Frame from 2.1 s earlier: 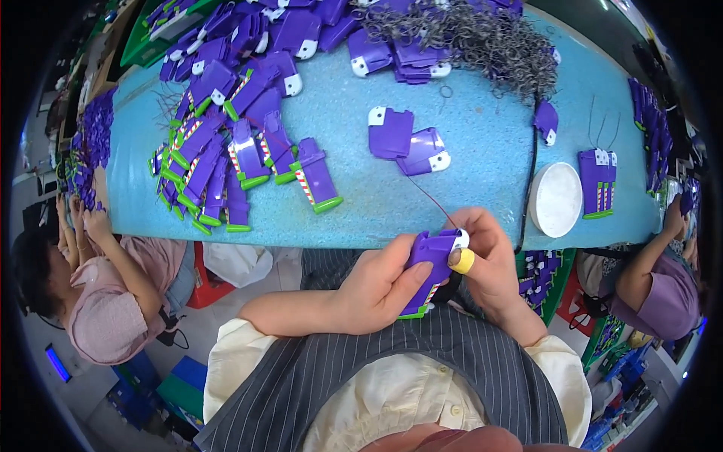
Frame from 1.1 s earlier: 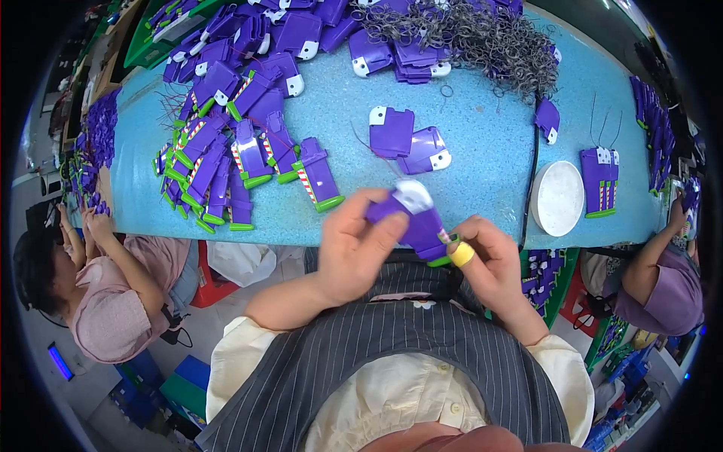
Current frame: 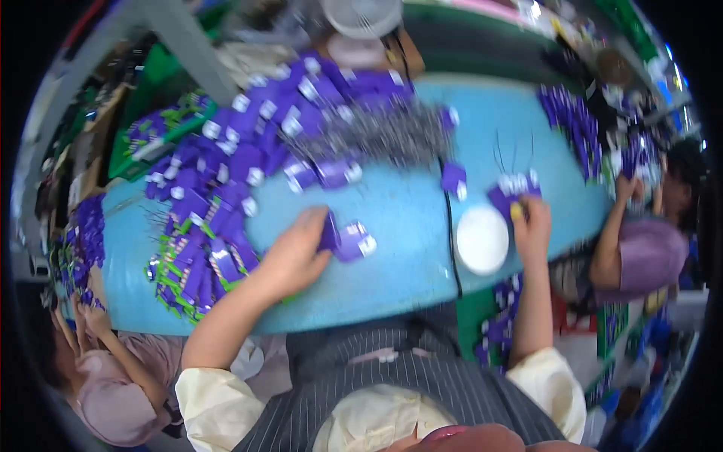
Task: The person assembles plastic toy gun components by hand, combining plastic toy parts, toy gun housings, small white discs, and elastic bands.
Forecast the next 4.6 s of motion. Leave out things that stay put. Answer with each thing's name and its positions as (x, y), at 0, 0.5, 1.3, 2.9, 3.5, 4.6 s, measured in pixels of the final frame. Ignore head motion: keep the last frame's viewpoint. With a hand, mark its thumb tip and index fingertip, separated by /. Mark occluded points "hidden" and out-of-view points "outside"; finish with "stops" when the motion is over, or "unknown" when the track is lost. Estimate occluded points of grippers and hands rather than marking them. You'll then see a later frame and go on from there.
purple housing base half: (327, 232) (367, 297) (253, 265) (353, 305) (332, 305) (308, 303)
purple housing cover with white corner: (328, 229) (372, 285) (415, 241) stops
purple wing with green tip: (283, 275) (283, 275) (297, 275) hidden (338, 341) (326, 332)
left hand: (324, 250)/(325, 202) (364, 317)/(360, 263) (250, 263)/(256, 253) (358, 320)/(357, 295) (344, 322)/(356, 305) (318, 314)/(324, 288)
right hand: (521, 207)/(527, 198) (371, 317)/(371, 264) (314, 297)/(305, 266) (381, 292)/(371, 274) (412, 189)/(408, 181) (336, 209)/(323, 181)

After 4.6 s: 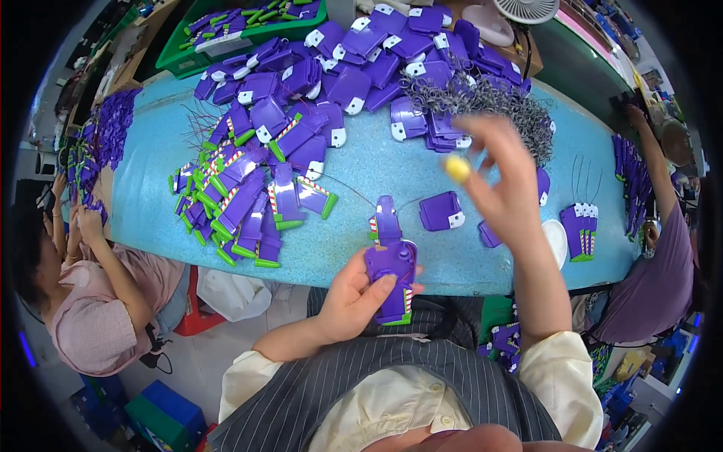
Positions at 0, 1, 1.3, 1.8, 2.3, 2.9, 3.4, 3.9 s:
purple housing base half: (391, 263) (388, 267) (403, 270) (437, 269) (473, 269) (480, 311) (452, 303) (431, 294)
purple housing cover with white corner: (489, 234) (489, 234) (489, 234) (489, 234) (489, 234) (489, 234) (489, 234) (472, 331)
purple wing with green tip: (394, 299) (396, 305) (405, 304) (434, 305) (464, 305) (462, 334) (438, 336) (424, 335)
metal torsion spring: hidden (474, 183) (491, 178) (561, 244) (494, 273) (498, 311) (464, 302) (444, 281)
right hand: (456, 170)/(454, 135) (496, 183)/(501, 176) (511, 195)/(514, 191) (569, 259)/(573, 253) (504, 279)/(502, 273) (513, 307)/(520, 292) (500, 283)/(500, 270) (474, 334)/(487, 318)

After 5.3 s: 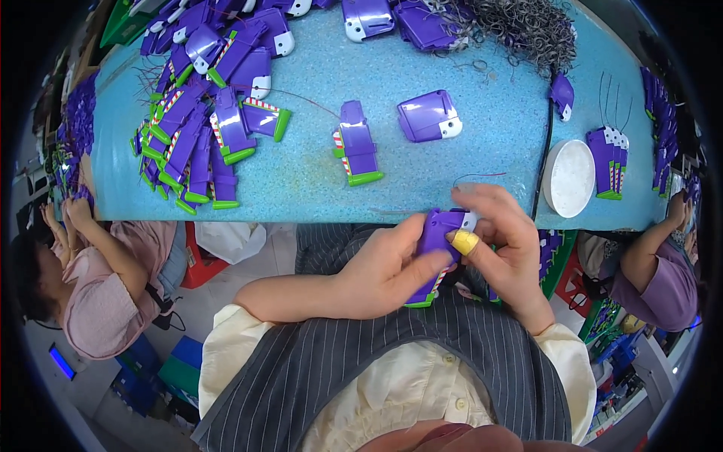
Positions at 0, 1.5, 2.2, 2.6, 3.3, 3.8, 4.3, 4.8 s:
purple housing base half: (441, 237) (439, 199) (609, 143) stops
purple housing cover with white corner: (447, 232) (440, 194) (609, 141) stops
purple housing base half: (429, 118) (429, 118) (425, 137) (456, 200) (306, 112) (357, 124) (396, 181) (404, 185)
purple housing cover with white corner: (429, 115) (429, 115) (419, 134) (456, 197) (469, 147) stops
purple wing with green tip: (426, 285) (455, 229) (611, 171) (611, 177) stops
purple wing with green tip: (358, 144) (358, 144) (358, 144) (358, 144) (358, 144) (552, 183) (392, 234) (407, 243)
left hand: (439, 267)/(451, 229) (439, 210)/(438, 195) (394, 137)/(403, 123) (428, 212)/(451, 176) (285, 111)/(294, 121) (345, 130)/(371, 121) (389, 178)/(407, 160) (407, 203)/(418, 168)
right hand: (462, 235)/(461, 204) (457, 223)/(455, 212) (611, 166)/(625, 161) (449, 234)/(482, 165) (387, 199)/(385, 127) (569, 247)/(563, 202) (523, 152)/(500, 116) (471, 197)/(476, 175)

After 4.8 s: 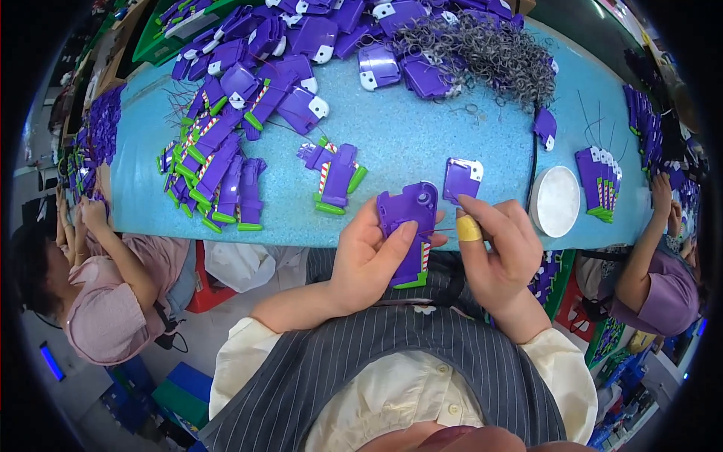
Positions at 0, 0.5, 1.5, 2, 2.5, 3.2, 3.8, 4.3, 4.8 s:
purple housing base half: (408, 211) (422, 229) (412, 224) (438, 221) (482, 234) (474, 292) (423, 221) (406, 208) (417, 251)
purple wing with green tip: (411, 260) (423, 267) (416, 266) (431, 266) (465, 283) (442, 317) (419, 265) (416, 257) (419, 301)
metal torsion spring: hidden hidden hidden (549, 195) (525, 231) (492, 299) (440, 208) (420, 194) (430, 235)
left hand: (410, 227)/(419, 198) (422, 251)/(432, 223) (415, 245)/(425, 211) (427, 244)/(442, 219) (467, 256)/(485, 217) (448, 310)/(469, 299) (417, 245)/(427, 214) (409, 233)/(418, 201) (417, 272)/(425, 240)
right hand: (463, 220)/(466, 199) (448, 225)/(464, 216) (475, 111)/(486, 114) (560, 209)/(562, 201) (536, 237)/(536, 230) (513, 292)/(503, 277) (438, 264)/(435, 228) (407, 287)/(416, 213) (465, 187)/(472, 154)

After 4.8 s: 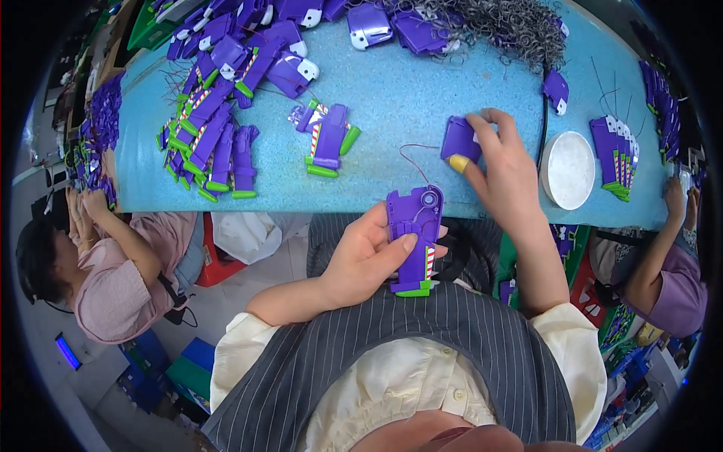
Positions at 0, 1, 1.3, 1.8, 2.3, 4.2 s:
purple housing base half: (413, 215) (416, 199) (415, 206) (441, 234) (450, 219) (603, 133)
purple housing cover with white corner: (461, 141) (440, 246) (432, 278) (447, 229) (454, 213) (604, 130)
purple wing with green tip: (415, 269) (421, 248) (421, 256) (430, 279) (433, 263) (605, 167)
left hand: (414, 238)/(424, 204) (407, 226)/(419, 190) (412, 232)/(423, 193) (432, 264)/(451, 219) (441, 237)/(453, 220) (351, 48)/(344, 24)
right hand: (469, 150)/(476, 114) (443, 267)/(457, 270) (442, 284)/(455, 270) (456, 239)/(451, 206) (458, 220)/(472, 179) (615, 154)/(623, 145)

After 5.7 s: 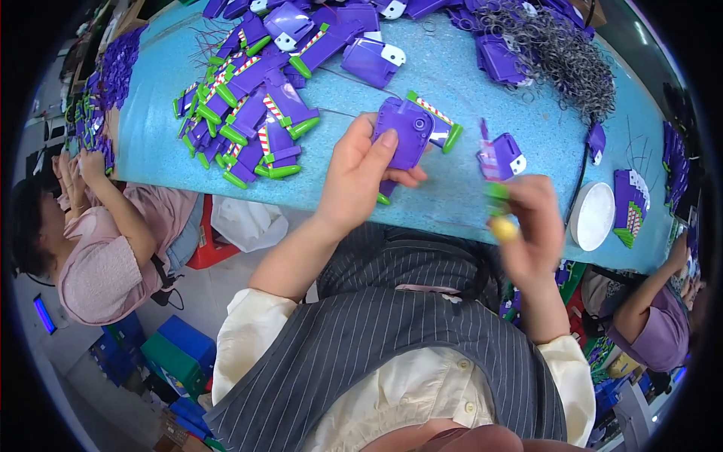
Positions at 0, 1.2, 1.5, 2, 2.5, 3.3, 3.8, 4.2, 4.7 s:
purple housing base half: (403, 132) (485, 210) (488, 224) (471, 196) (476, 205) (455, 211) (480, 199) (511, 141) (520, 134)
purple wing with green tip: (491, 169) (486, 255) (481, 255) (472, 254) (482, 250) (450, 264) (483, 257) (514, 203) (528, 190)
left hand: (393, 131)/(410, 130) (474, 228)/(489, 202) (476, 240)/(486, 213) (468, 225)/(478, 200) (471, 228)/(477, 197) (446, 227)/(462, 201) (475, 209)/(488, 190) (508, 151)/(519, 146) (524, 151)/(525, 132)
right hand: (486, 220)/(495, 190) (511, 222)/(525, 202) (513, 225)/(525, 207) (532, 169)/(535, 151) (485, 227)/(484, 202) (561, 110)/(554, 90) (594, 179)/(589, 160) (572, 191)/(574, 176) (587, 183)/(589, 162)

